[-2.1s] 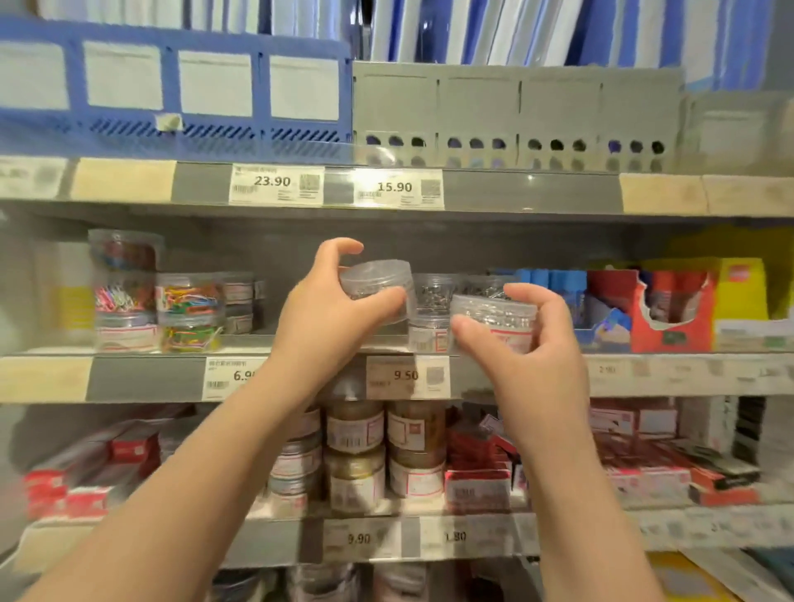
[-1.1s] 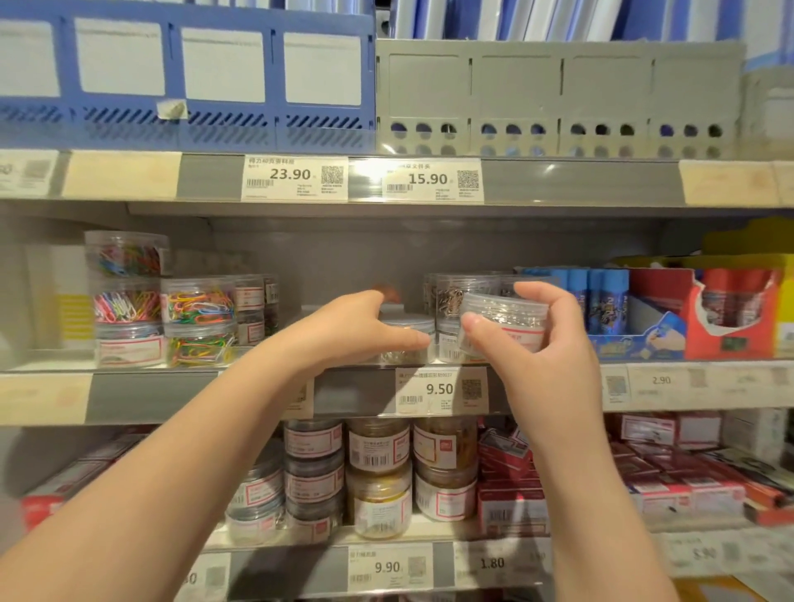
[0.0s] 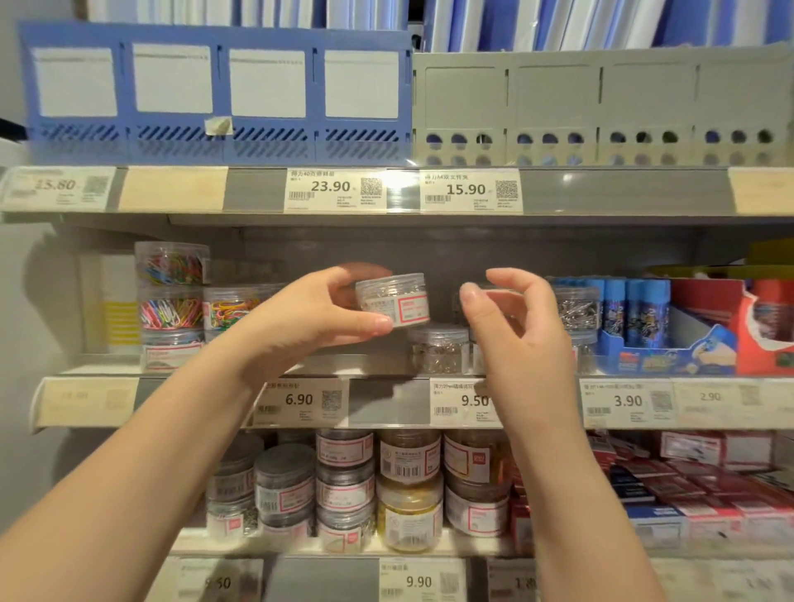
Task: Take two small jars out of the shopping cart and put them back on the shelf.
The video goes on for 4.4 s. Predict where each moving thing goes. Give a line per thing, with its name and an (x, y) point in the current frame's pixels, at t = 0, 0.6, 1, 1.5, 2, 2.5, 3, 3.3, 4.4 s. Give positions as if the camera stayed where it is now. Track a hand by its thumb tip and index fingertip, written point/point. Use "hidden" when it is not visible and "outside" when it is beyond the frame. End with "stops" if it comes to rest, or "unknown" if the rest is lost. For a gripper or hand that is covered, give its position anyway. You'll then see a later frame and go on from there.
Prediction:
small clear jar of metal pins: (392, 300) (376, 321) (390, 336) (403, 334) (427, 323) hidden hidden hidden hidden
left hand: (394, 337)/(397, 284) (376, 342)/(383, 298) (378, 348)/(392, 306) (399, 305)/(407, 314) (425, 307)/(434, 313) (470, 291)/(494, 297) outside unknown
right hand: (464, 285)/(477, 269) (508, 294)/(511, 285) (524, 299)/(531, 293) (530, 307)/(532, 300) (545, 309)/(547, 302) (589, 338)/(584, 332) outside unknown

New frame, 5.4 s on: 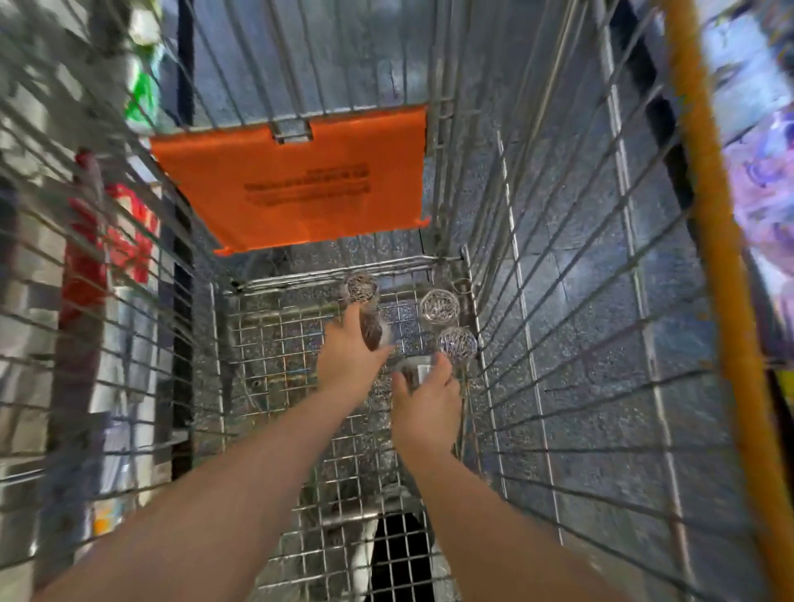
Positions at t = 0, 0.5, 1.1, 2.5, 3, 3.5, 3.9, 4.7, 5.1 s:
small clear jar of metal pins: (371, 329) (281, 408) hidden hidden hidden hidden hidden hidden hidden
small clear jar of metal pins: (418, 372) (411, 413) hidden hidden hidden hidden hidden hidden hidden
left hand: (393, 333)/(364, 307) (335, 382)/(250, 355) unknown
right hand: (400, 369)/(441, 350) (380, 419)/(448, 379) unknown

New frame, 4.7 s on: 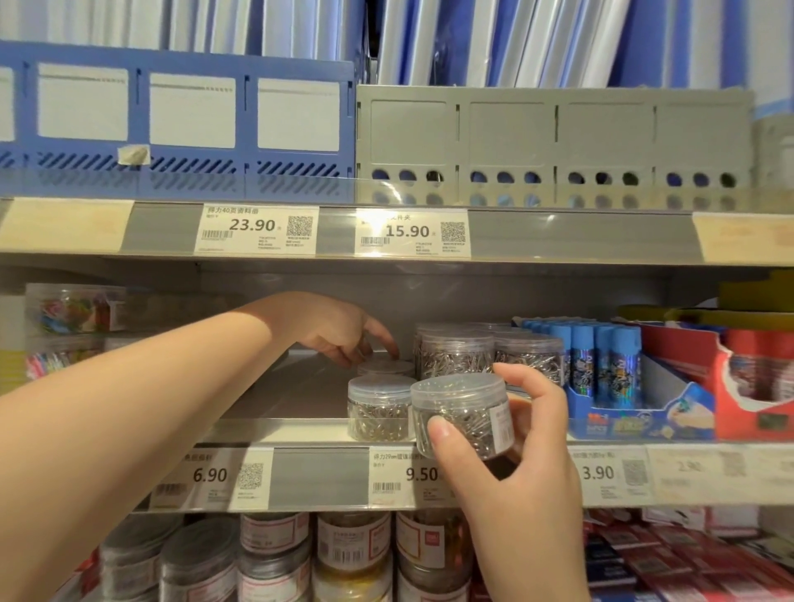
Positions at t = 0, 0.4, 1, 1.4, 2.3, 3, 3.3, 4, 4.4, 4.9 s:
small clear jar of metal pins: (462, 416) (458, 420) (438, 427) (436, 427) (361, 346) (376, 342) (388, 344) stops
left hand: (343, 360)/(395, 358) (345, 376)/(395, 345) (344, 384)/(393, 330) (362, 349)/(391, 305) (390, 347)/(380, 322) (396, 341)/(380, 334) (403, 346)/(401, 336) (404, 349)/(403, 335) (406, 352)/(405, 324) (405, 357)/(404, 328)
right hand: (425, 437)/(493, 363) (423, 438)/(484, 369) (403, 438)/(467, 373) (401, 437)/(461, 375) (426, 377)/(475, 319) (455, 358)/(474, 331) stops

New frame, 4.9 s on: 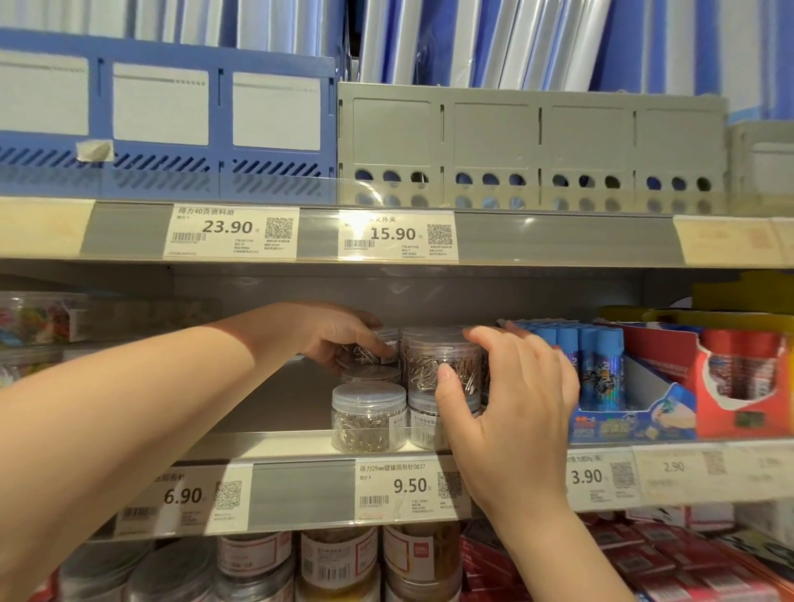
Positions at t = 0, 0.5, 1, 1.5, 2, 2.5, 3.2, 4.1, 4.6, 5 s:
left hand: (390, 362)/(388, 332) (391, 356)/(389, 322) (356, 329)/(336, 298) (368, 402)/(384, 357) unknown
right hand: (448, 365)/(466, 335) (451, 361)/(466, 336) (464, 391)/(471, 362) outside/(679, 493) unknown

